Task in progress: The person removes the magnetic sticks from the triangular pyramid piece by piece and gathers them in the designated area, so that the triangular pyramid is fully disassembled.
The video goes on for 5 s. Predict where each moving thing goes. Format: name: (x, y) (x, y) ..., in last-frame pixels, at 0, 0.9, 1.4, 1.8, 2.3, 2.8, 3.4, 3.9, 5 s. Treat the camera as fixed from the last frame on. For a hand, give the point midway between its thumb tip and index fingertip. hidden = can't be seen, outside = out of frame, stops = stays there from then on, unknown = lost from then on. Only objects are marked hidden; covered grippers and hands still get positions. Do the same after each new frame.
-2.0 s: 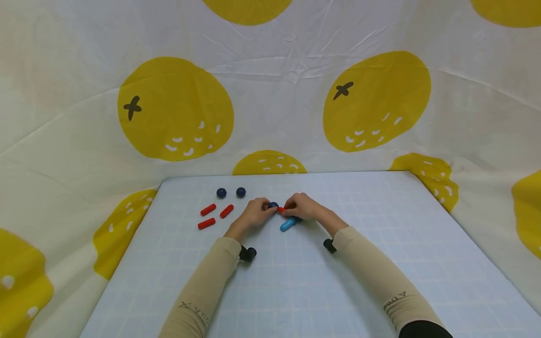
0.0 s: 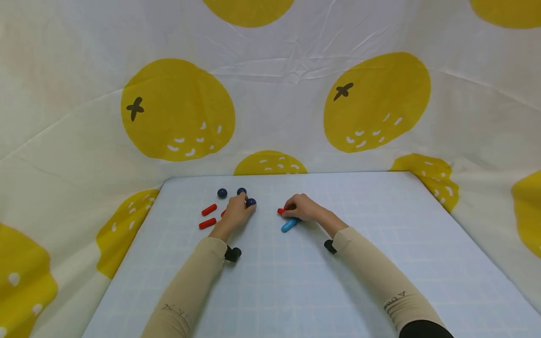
red magnetic stick: (284, 212) (285, 214) (285, 214) (285, 214) (285, 216) (284, 215) (259, 207) (228, 212) (222, 225)
left hand: (250, 206) (248, 203) (262, 209) (283, 219) (283, 220) (282, 221) (257, 214) (226, 219) (219, 232)
right hand: (282, 216) (292, 215) (294, 217) stops

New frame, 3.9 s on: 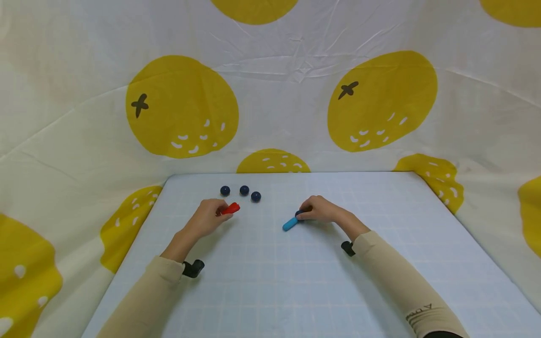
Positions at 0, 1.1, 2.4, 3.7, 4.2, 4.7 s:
red magnetic stick: (231, 209) (224, 223) stops
light blue magnetic stick: (290, 223) (290, 223) (290, 220) (250, 222) (238, 225) (238, 225)
left hand: (229, 216) (221, 229) (286, 225) (249, 229) (236, 231) (236, 233)

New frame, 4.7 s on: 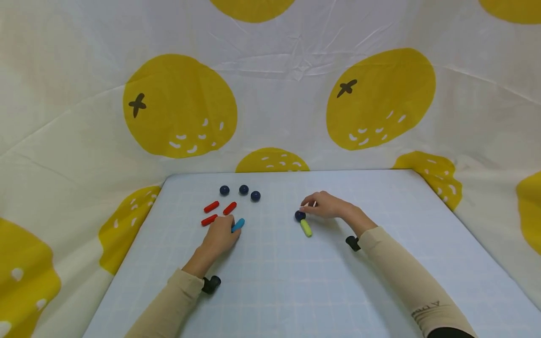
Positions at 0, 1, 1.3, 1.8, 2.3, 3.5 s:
lime green magnetic stick: (306, 227) (294, 224) (291, 221) (289, 220) (280, 224) (253, 236)
dark blue magnetic ball: (300, 215) (299, 214) (299, 213) (298, 214) (299, 214) (279, 192)
left hand: (236, 233) (252, 224) (278, 227) (289, 225) (279, 230) (251, 243)
right hand: (301, 213) (298, 218) (297, 218) (297, 218) (296, 218) (278, 194)

